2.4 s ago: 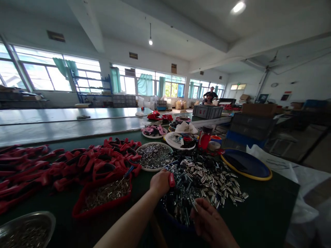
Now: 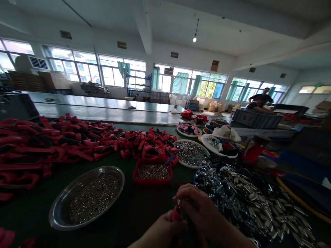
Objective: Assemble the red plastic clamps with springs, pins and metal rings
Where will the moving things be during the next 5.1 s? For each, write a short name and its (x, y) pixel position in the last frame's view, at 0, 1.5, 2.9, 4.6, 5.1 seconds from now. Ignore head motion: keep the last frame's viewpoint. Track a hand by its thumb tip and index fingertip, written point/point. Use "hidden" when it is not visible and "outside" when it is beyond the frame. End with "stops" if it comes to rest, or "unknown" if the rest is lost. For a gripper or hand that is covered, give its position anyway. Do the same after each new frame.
red clamp handle with black grip: (176, 216) (167, 200) (167, 201) (159, 226) (162, 213)
metal coil spring: (179, 204) (171, 190) (163, 192) (164, 202) (165, 196)
left hand: (188, 225)/(184, 222) (171, 190)/(175, 194) (171, 193)/(171, 197) (164, 242)/(165, 231) (174, 212)/(170, 214)
right hand: (182, 200)/(178, 200) (219, 184)/(217, 184) (197, 180)/(195, 179) unknown

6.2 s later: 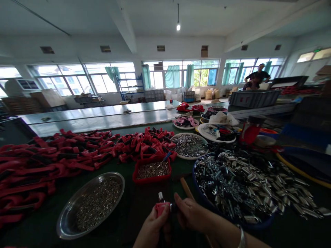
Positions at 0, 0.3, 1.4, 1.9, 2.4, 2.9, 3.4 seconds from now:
red clamp handle with black grip: (162, 210) (162, 209) (159, 201) (155, 202) (155, 202) (158, 202) (159, 204)
metal coil spring: (161, 196) (164, 196) hidden (169, 204) stops
wooden-handled hammer: (188, 191) (188, 191) (188, 191) (189, 192) (190, 194) (191, 195) (192, 197)
left hand: (168, 201)/(168, 205) (168, 202)/(170, 206) (158, 224)/(161, 193) (152, 174)/(153, 172) (151, 167)/(147, 172) (159, 188)/(162, 191) (162, 192)/(164, 192)
right hand: (177, 196)/(180, 223) (175, 199)/(177, 216) (169, 203)/(167, 200) unknown

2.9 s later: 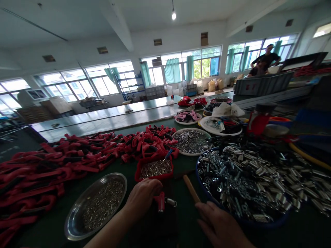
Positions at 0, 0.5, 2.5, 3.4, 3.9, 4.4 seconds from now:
red clamp handle with black grip: (160, 201) (161, 203) (159, 197) (160, 210) (160, 220) (172, 239)
red hooked clamp handle: hidden hidden hidden (41, 197) (124, 192) (153, 218)
metal coil spring: (172, 202) (172, 202) (169, 188) (170, 191) (170, 193) (170, 205)
wooden-handled hammer: (193, 193) (195, 195) (208, 225) stops
left hand: (159, 187)/(163, 190) (163, 191)/(165, 191) (165, 225)/(155, 196) (48, 190)/(47, 190) (124, 220)/(138, 204) (149, 226)/(150, 215)

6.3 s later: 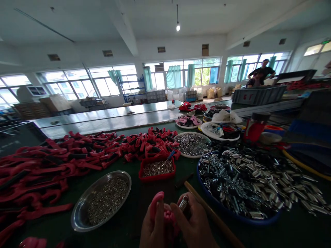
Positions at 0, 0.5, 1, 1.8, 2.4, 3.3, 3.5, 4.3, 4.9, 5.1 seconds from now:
red clamp handle with black grip: (173, 220) (169, 225) (171, 232) (169, 231) (170, 234) (165, 206) (162, 208) (162, 208) (166, 206) (165, 207)
red hooked clamp handle: (157, 204) (165, 209) (164, 212) (168, 209) (168, 219) (168, 187) (162, 192) (162, 192) (166, 188) (167, 189)
metal coil spring: (184, 203) (175, 208) (174, 210) (177, 212) (175, 204) (172, 195) stops
left hand: (163, 199)/(163, 193) (161, 200)/(171, 204) (160, 202)/(170, 205) (166, 201)/(172, 207) (166, 209)/(166, 224) (170, 227)/(165, 183) (153, 172)/(153, 170) (155, 178)/(157, 174) (163, 190)/(164, 193) (162, 191)/(163, 194)
right hand: (175, 202)/(178, 208) (170, 213)/(169, 204) (168, 214)/(169, 221) (172, 215)/(169, 217) (169, 233)/(166, 219) (162, 167)/(164, 166) (158, 166)/(159, 163) (183, 201)/(177, 199) (180, 185)/(181, 190) (179, 183)/(180, 188)

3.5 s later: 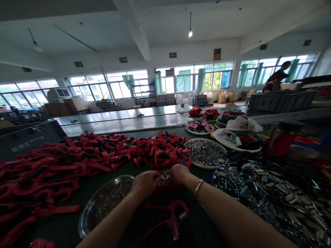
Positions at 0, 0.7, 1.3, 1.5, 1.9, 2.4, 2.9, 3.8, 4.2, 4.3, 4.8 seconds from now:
red clamp handle with black grip: (172, 227) (172, 227) (176, 226) (175, 226) (176, 226) (176, 224) (171, 231) (167, 236) (169, 232) (169, 232) (171, 238)
red hooked clamp handle: (172, 207) (172, 207) (178, 204) (178, 204) (177, 203) (176, 202) (173, 207) (169, 213) (166, 219) (168, 209) (181, 224)
metal coil spring: (183, 216) (183, 216) (183, 212) (183, 213) (183, 213) (182, 211) (180, 216) (176, 222) (176, 219) (176, 217) (185, 225)
wooden-handled hammer: outside outside outside outside outside outside outside (203, 233) (193, 233) (209, 225) (216, 231)
left hand: (163, 182)/(162, 179) (166, 190)/(167, 185) (175, 206)/(175, 209) (173, 206)/(174, 210) (172, 215)/(177, 211) outside/(176, 210) outside/(170, 203) outside/(169, 205) outside/(166, 201) outside/(167, 205) (170, 247)/(177, 223)
right hand: (168, 176)/(169, 171) (198, 223)/(190, 220) (195, 203)/(195, 209) (193, 200)/(194, 206) (187, 203)/(188, 209) (188, 207)/(185, 208) (193, 230)/(182, 207) outside/(207, 233) outside/(195, 229) outside/(207, 219) (199, 234)/(189, 210)

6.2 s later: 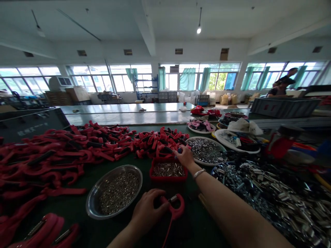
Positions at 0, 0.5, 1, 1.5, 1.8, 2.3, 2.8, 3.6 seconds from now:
blue-handled pick tool: (179, 152) (175, 158) (194, 183) (194, 182) (180, 190) (192, 183) (186, 189) (188, 192)
right hand: (173, 151)/(177, 152) (171, 159)/(174, 160) (186, 184)/(188, 183) (185, 184)/(188, 184) (177, 190)/(176, 190) (183, 185)/(185, 185) (178, 193)/(178, 193) (178, 195)/(179, 195)

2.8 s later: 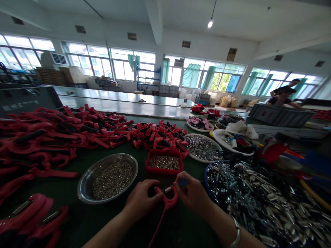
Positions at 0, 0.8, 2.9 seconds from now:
red clamp handle with black grip: (157, 191) (157, 192) (143, 213)
red hooked clamp handle: (168, 205) (167, 204) (159, 224)
blue-handled pick tool: (182, 183) (185, 186) (177, 152)
left hand: (161, 193)/(159, 183) (159, 189)/(159, 183) (115, 173)/(115, 177)
right hand: (175, 186)/(175, 186) (175, 188)/(176, 188) (121, 175)/(125, 172)

